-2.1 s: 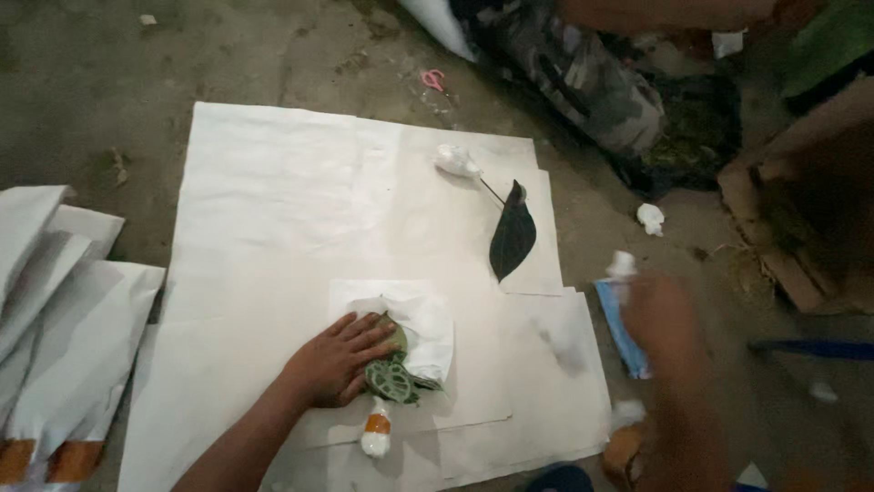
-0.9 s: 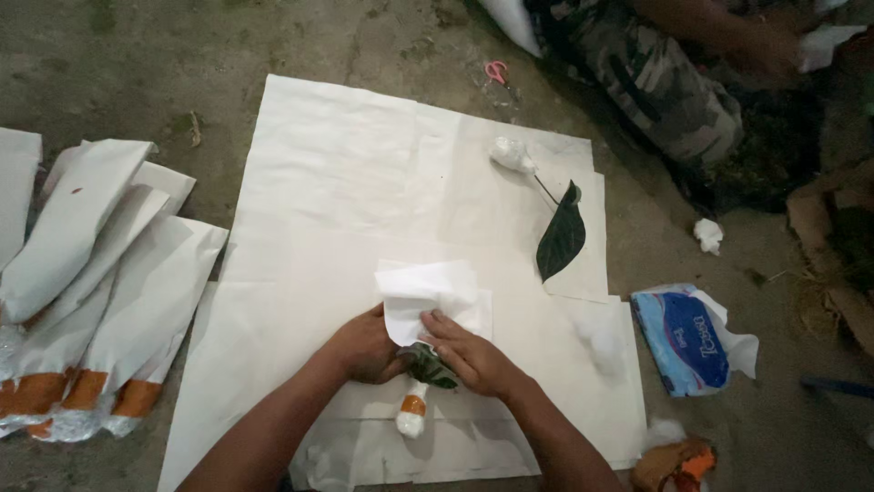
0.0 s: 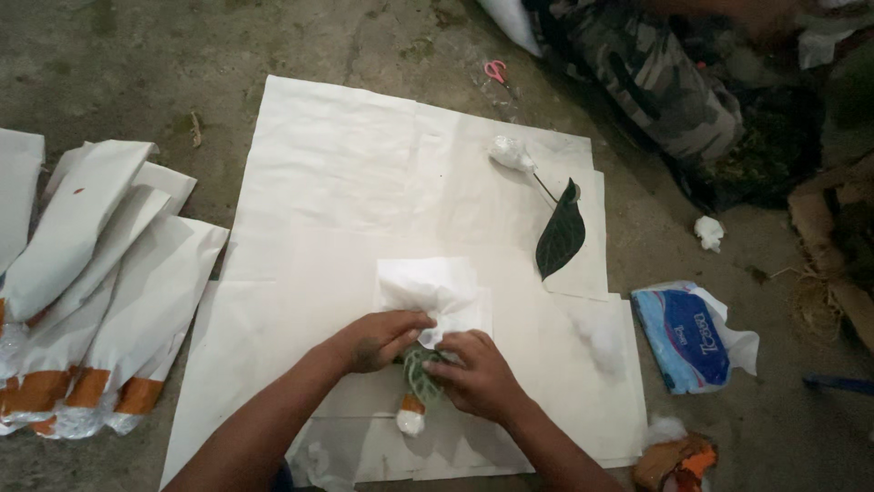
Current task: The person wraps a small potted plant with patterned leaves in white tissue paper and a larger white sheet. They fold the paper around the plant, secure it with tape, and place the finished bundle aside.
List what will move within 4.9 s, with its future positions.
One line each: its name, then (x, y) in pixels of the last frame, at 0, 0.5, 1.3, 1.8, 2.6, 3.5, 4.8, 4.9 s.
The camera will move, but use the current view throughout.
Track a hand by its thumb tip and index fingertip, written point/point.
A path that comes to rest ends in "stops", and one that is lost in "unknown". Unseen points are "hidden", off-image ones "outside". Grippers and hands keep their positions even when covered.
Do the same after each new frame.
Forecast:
left hand: (415, 334)/(430, 323) (404, 366)/(429, 340) (405, 377)/(414, 360) (412, 366)/(413, 345) (417, 377)/(433, 351) (413, 376)/(428, 356) (410, 369)/(430, 343) (411, 361)/(427, 340)
right hand: (436, 380)/(425, 363) (438, 387)/(426, 376) (450, 339)/(453, 333) (453, 358)/(457, 350) (444, 381)/(450, 372) (434, 349)/(443, 354) (432, 347)/(441, 336) (435, 352)/(437, 342)

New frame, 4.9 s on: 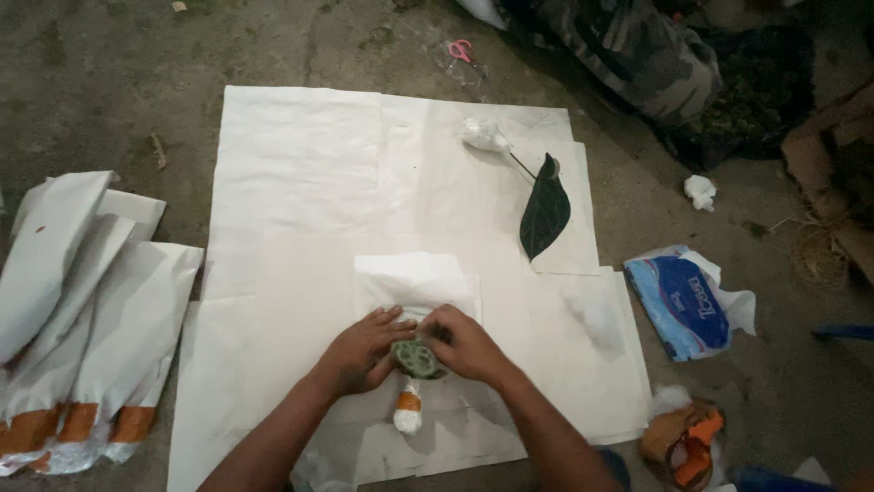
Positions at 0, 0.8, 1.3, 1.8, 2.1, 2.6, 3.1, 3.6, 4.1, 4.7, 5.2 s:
left hand: (400, 353)/(414, 331) (397, 355)/(408, 338) (398, 359)/(410, 338) (406, 340)/(409, 322) (406, 336)/(415, 325) (405, 334)/(412, 320) (405, 352)/(421, 318) (404, 346)/(418, 319) (401, 357)/(416, 326) (401, 353)/(417, 323) (406, 347)/(418, 316)
right hand: (422, 342)/(424, 331) (426, 337)/(424, 332) (424, 332)/(421, 330) (422, 328)/(419, 330) (424, 329)/(423, 330) (418, 328)/(423, 330) (421, 326)/(426, 325) (442, 317)/(436, 296) (409, 277)/(396, 250) (717, 293)/(732, 274) (462, 381)/(463, 346)

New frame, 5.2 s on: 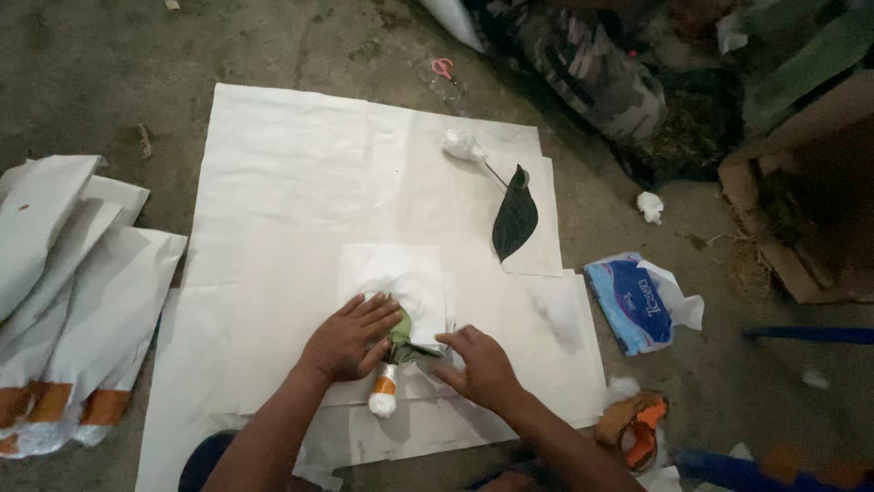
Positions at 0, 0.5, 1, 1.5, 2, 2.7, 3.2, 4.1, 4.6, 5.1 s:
small plant with patterned leaves and wrapped root: (393, 355) (393, 354) (398, 355) (397, 354) (399, 355) (396, 355) (399, 354) (392, 351) (382, 391) (386, 390)
white tissue sheet: hidden hidden hidden hidden hidden hidden hidden (452, 304) (383, 308) (384, 306)
right hand: (440, 373)/(440, 341) (429, 342)/(432, 334) (434, 364)/(438, 356) (435, 374)/(446, 360) (448, 383)/(438, 372) (447, 339)/(450, 339) (423, 369)/(430, 351) (471, 248)/(461, 248) (398, 288)/(435, 254) (391, 334)/(385, 301)

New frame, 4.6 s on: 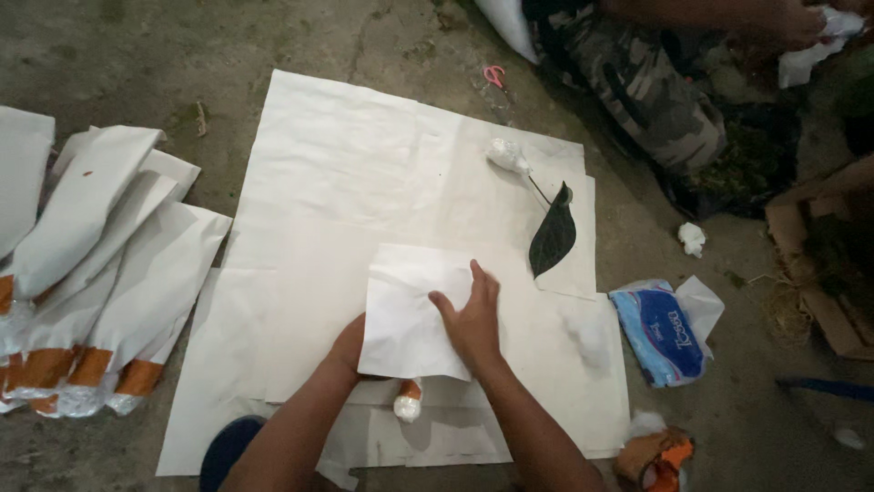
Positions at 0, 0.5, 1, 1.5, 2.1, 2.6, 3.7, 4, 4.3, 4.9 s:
small plant with patterned leaves and wrapped root: (408, 396) (412, 396) (411, 391) (424, 369) (422, 364) (423, 370) (421, 358) stops
white tissue sheet: (417, 313) (417, 311) (423, 294) (431, 294) (428, 296) (422, 297) (430, 298) stops
left hand: (417, 354)/(427, 322) (409, 363)/(418, 322) (430, 352)/(443, 315) (429, 348)/(440, 319) (427, 335)/(437, 322) (431, 337)/(433, 325) (421, 361)/(429, 294) (424, 360)/(428, 295) (419, 346)/(433, 317) (428, 340)/(424, 322)
right hand: (435, 296)/(476, 265) (422, 341)/(419, 306) (426, 338)/(419, 303) (456, 352)/(457, 339) (461, 374)/(459, 359) (458, 391)/(446, 378) (429, 328)/(424, 322) (422, 319)/(420, 315) (427, 320)/(437, 313) (472, 387)/(469, 375)

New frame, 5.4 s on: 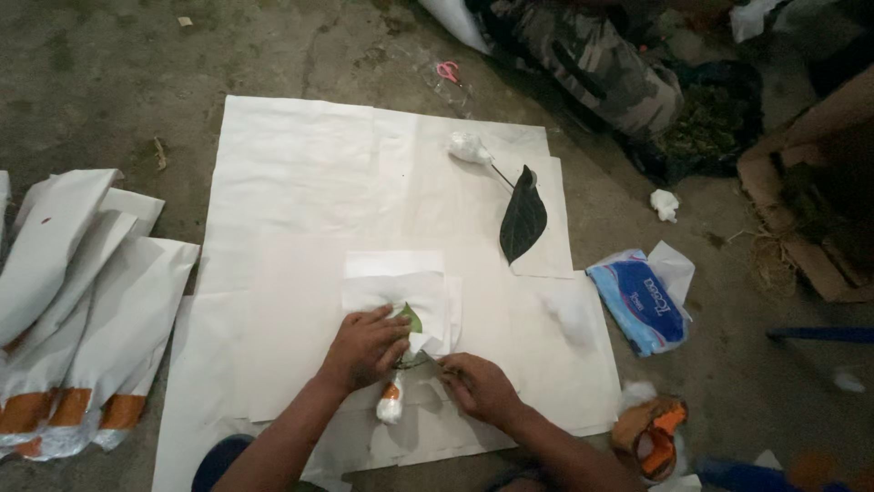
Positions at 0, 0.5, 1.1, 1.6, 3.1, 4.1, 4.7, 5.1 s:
left hand: (403, 346)/(406, 334) (397, 367)/(408, 355) (407, 397)/(409, 360) (406, 398)/(393, 372) (409, 400)/(416, 347) (398, 350)/(403, 332) stops
right hand: (444, 380)/(445, 367) (443, 395)/(438, 376) (439, 394)/(430, 382) (433, 346)/(426, 341) (410, 326)/(413, 313) (388, 418)/(413, 399) (393, 408)/(419, 387) (618, 260)/(683, 246)

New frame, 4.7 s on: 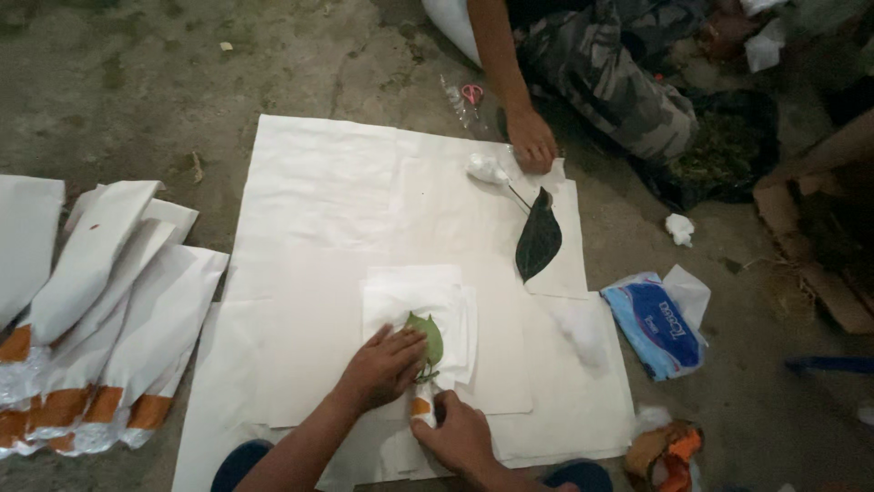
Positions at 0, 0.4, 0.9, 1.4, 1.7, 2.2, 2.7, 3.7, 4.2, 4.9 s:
small plant with patterned leaves and wrapped root: (426, 365) (426, 369) (429, 360) (436, 361) (436, 360) (437, 337) (433, 343) (422, 405) (426, 361) (427, 409)
white tissue sheet: hidden (678, 284) (607, 268) (646, 327) (579, 320) (673, 381) (565, 309) (413, 338) (413, 293) (421, 337)
blue Tessa tissue pack: (654, 325) (654, 325) (560, 265) (541, 261) (535, 257) (678, 318) (695, 355) stops
left hand: (418, 366)/(422, 347) (419, 370)/(427, 348) (422, 363)/(428, 343) (431, 360)/(436, 341) (428, 361)/(436, 340) (440, 340)/(447, 322) (437, 344)/(441, 326) (431, 387)/(432, 343) (429, 371)/(425, 337) (420, 371)/(424, 345)
right hand: (413, 424)/(438, 405) (638, 287)/(702, 275) (622, 256)/(634, 262) (626, 290)/(639, 269) (578, 269)/(591, 271) (701, 336)/(720, 332) (573, 303)/(565, 284) (454, 393)/(431, 355) (464, 298)/(451, 286) (441, 394)/(419, 367)

